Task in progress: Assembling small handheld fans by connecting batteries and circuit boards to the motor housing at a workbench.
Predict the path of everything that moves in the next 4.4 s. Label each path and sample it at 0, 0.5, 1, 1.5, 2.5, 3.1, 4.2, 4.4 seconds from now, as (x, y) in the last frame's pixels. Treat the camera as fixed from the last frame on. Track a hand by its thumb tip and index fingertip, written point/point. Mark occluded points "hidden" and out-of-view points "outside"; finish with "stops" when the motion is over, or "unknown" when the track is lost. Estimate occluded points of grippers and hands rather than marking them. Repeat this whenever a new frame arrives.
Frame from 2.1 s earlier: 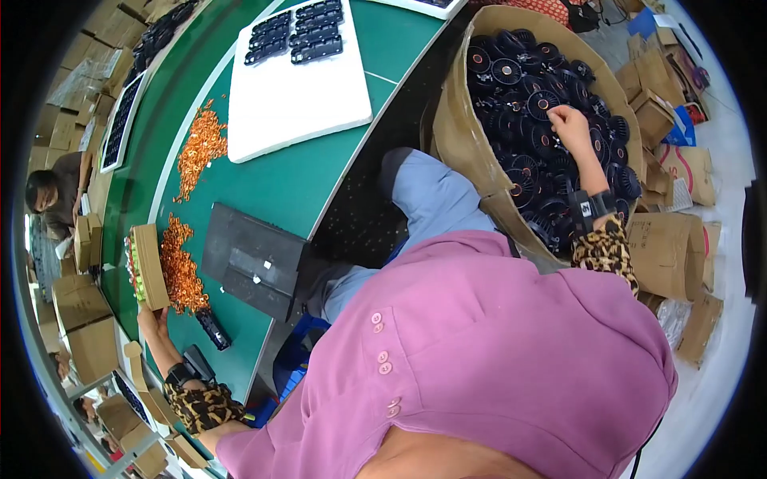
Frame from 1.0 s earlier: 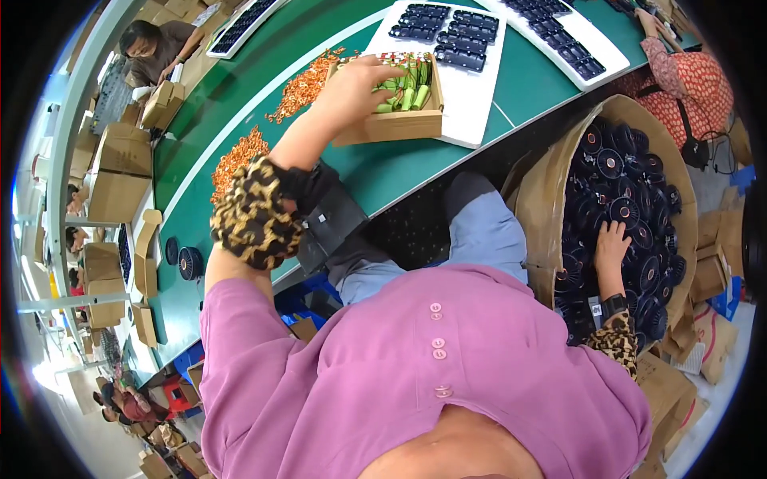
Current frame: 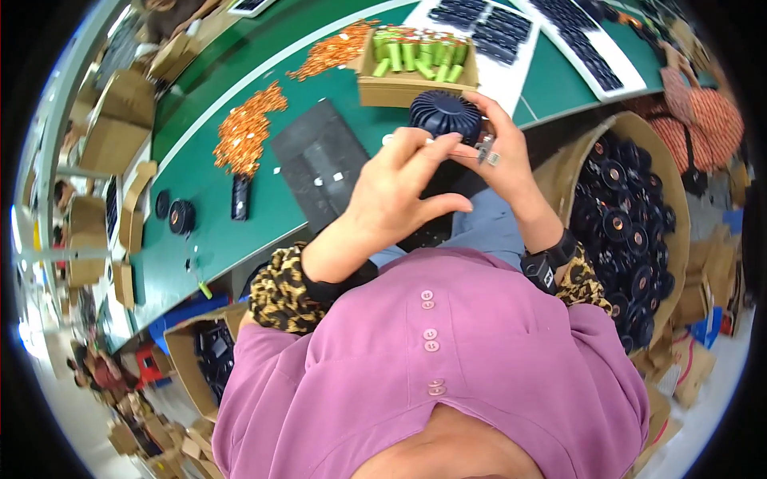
dark fan head with circuit board: (445, 116) (366, 119) (354, 121) (359, 155) (349, 164) (358, 161) (353, 164) (353, 167)
green battery with wire: hidden hidden hidden (384, 136) (423, 177) (425, 162) (416, 178) (417, 180)
left hand: (461, 199)/(457, 140) (392, 163)/(392, 139) (369, 159)/(378, 139) (358, 144)/(360, 125) (363, 127)/(366, 99) (370, 124)/(375, 105) (370, 129)/(379, 105) (372, 135)/(381, 109)
right hand: (446, 149)/(469, 99) (395, 145)/(392, 101) (398, 144)/(378, 104) (356, 119)/(342, 108) (371, 133)/(380, 158) (387, 114)/(386, 145) (393, 113)/(389, 143) (394, 119)/(391, 149)

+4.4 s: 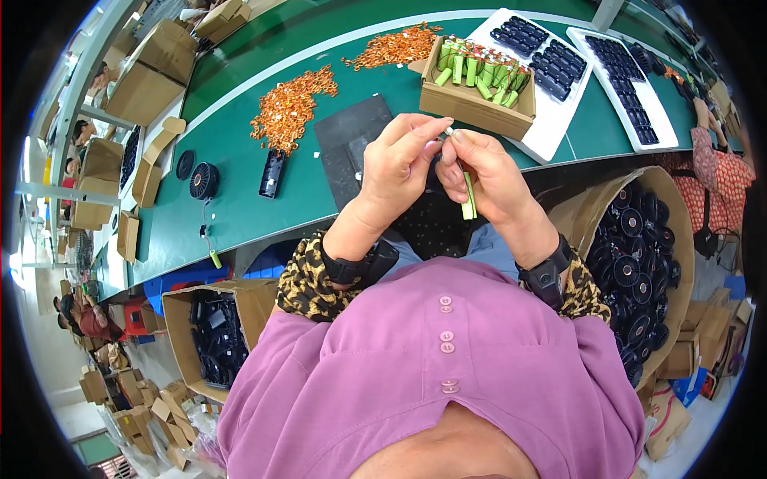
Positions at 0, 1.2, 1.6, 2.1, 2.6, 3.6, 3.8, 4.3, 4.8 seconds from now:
dark fan head with circuit board: (433, 177) (201, 195) (154, 231) (166, 240) (173, 229) stops
green battery with wire: (467, 198) (277, 239) (191, 276) hidden hidden hidden hidden (208, 266) (208, 266)
dark fan head with circuit board: hidden hidden hidden hidden hidden (580, 297) (603, 271) (490, 173) (430, 152)
green battery with wire: hidden hidden hidden (494, 91) (522, 159) (613, 296) (620, 313) hidden hidden
left hand: (430, 144)/(447, 121) (188, 206)/(200, 190) (153, 227)/(156, 226) (168, 212)/(152, 208) (480, 137)/(501, 109) (553, 299)/(574, 298) (588, 277)/(608, 253) (486, 198)/(487, 138) (430, 124)/(431, 90)
right hand: (458, 134)/(450, 162) (347, 237)/(324, 224) (415, 218)/(394, 212) (500, 82)/(509, 82) (534, 152)/(537, 153) (612, 290)/(606, 293) (637, 286)/(630, 284) (507, 204)/(507, 198) (456, 166)/(450, 163)

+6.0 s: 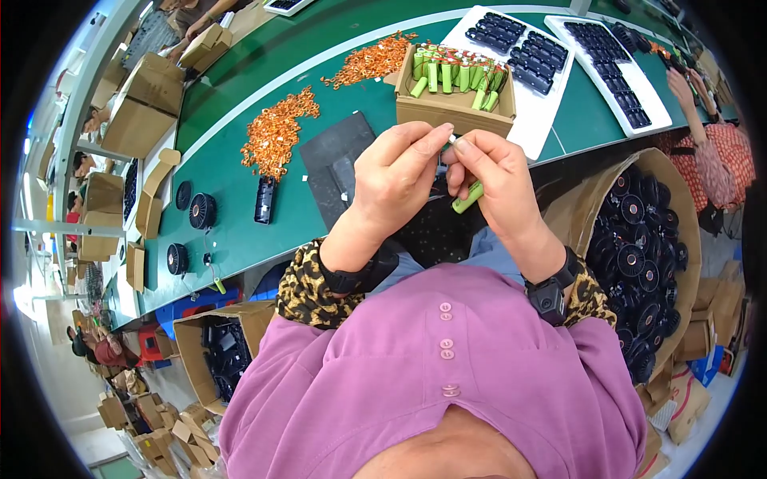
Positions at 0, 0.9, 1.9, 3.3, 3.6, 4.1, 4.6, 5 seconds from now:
dark fan head with circuit board: (439, 186) (440, 194) (440, 195) (224, 204) stops
green battery with wire: (469, 198) (473, 201) (459, 194) (244, 250) stops
dark fan head with circuit board: hidden hidden hidden (628, 255) (565, 207) (483, 159) (402, 178) (407, 180)
left hand: (429, 146)/(447, 128) (434, 155)/(443, 133) (406, 157)/(395, 121) (204, 176)/(196, 171) (475, 216)/(491, 147) (405, 176)/(408, 167) (388, 155)/(381, 154) (405, 148)/(394, 121)
right hand: (463, 141)/(447, 159) (458, 146)/(447, 168) (443, 140)/(434, 160) (616, 267)/(637, 241) (558, 243)/(578, 190) (490, 201)/(481, 128) (480, 75)/(478, 59) (464, 39)/(460, 34)

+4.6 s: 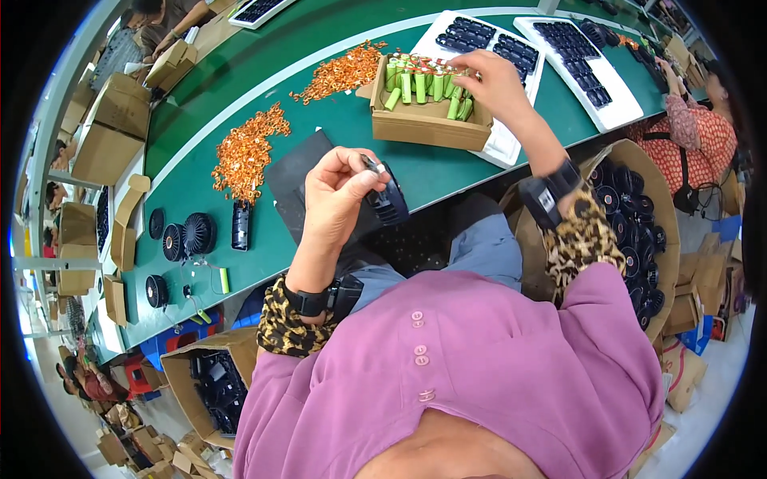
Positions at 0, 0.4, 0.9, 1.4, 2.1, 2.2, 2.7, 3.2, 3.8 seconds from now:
dark fan head with circuit board: (386, 195) (385, 195) (391, 185) (407, 162) (442, 150) (441, 151) (450, 151) (431, 146) (422, 143)
green battery with wire: (453, 86) (441, 84) (451, 83) (438, 108) (440, 115) (441, 117) (437, 124) (418, 111) (399, 119)
left hand: (370, 173)/(362, 172) (386, 164)/(373, 136) (378, 134)/(375, 114) (401, 108)/(399, 90) (415, 98)/(414, 83) (416, 99)/(415, 84) (417, 103)/(423, 88) (379, 97)/(378, 82) (362, 86)/(368, 73)
right hand: (455, 83)/(453, 67) (439, 47)/(434, 43) (444, 43)/(431, 40) (426, 87)/(420, 89) (428, 86)/(429, 102) (427, 86)/(429, 102) (430, 93)/(426, 108) (442, 121)/(427, 101) (468, 84)/(458, 73)

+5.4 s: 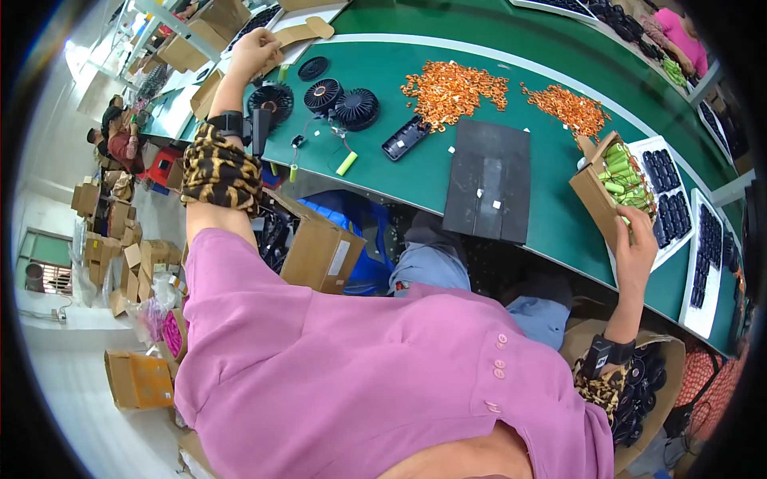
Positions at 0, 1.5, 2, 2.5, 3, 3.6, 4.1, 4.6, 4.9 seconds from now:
dark fan head with circuit board: (271, 104) hidden (289, 91) stops
green battery with wire: (283, 74) hidden hidden (305, 124) stops
dark fan head with circuit board: hidden hidden hidden (629, 345) (556, 281) (570, 251) (573, 267) (568, 260) (572, 256)
green battery with wire: hidden (665, 344) (649, 366) (634, 384) (582, 290) (586, 281) (586, 282) (578, 286) (587, 285)
left hand: (280, 44)/(273, 44) (536, 245)/(560, 243) (536, 303)/(558, 302) (585, 309)/(617, 296) (588, 249)/(605, 240) (576, 218)/(592, 201) (583, 229)/(601, 216) (577, 230)/(602, 228) (571, 225)/(606, 211)
right hand: (622, 219)/(623, 210) (690, 316)/(687, 303) (605, 387)/(604, 389) (653, 361)/(646, 357) (585, 252)/(571, 259) (602, 235)/(580, 246) (604, 236)/(582, 248) (598, 239)/(581, 253) (607, 237)/(588, 245)

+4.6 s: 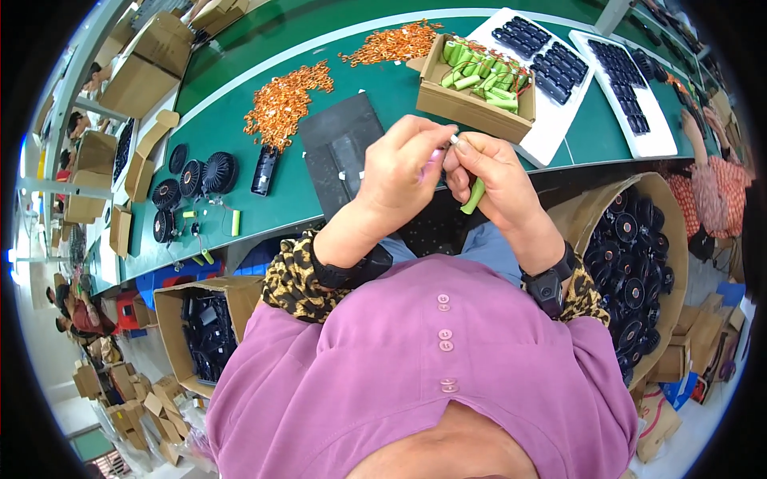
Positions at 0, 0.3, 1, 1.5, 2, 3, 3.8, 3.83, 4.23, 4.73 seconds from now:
dark fan head with circuit board: (439, 182) (444, 174) (232, 173) (245, 151) (240, 154) (323, 152) stops
green battery with wire: (473, 196) (477, 191) (317, 239) hidden hidden hidden (288, 245) stops
green battery with wire: hidden hidden hidden (484, 68) (462, 79) (612, 252) (589, 239) (589, 240) (587, 237) hidden
left hand: (435, 148)/(455, 129) (426, 148)/(446, 110) (248, 187)/(231, 171) (234, 161)/(225, 147) (220, 168)/(217, 150) (263, 139)/(264, 127) (312, 164)/(319, 153) (314, 164)/(321, 154) (329, 171)/(336, 164) (348, 168)/(355, 161)
right hand: (460, 141)/(451, 166) (465, 133)/(453, 154) (341, 248)/(312, 224) (497, 61)/(496, 50) (472, 62)/(475, 55) (620, 226)/(617, 228) (602, 226)/(601, 222) (602, 226)/(601, 222) (600, 218)/(603, 214) (586, 222)/(584, 223)

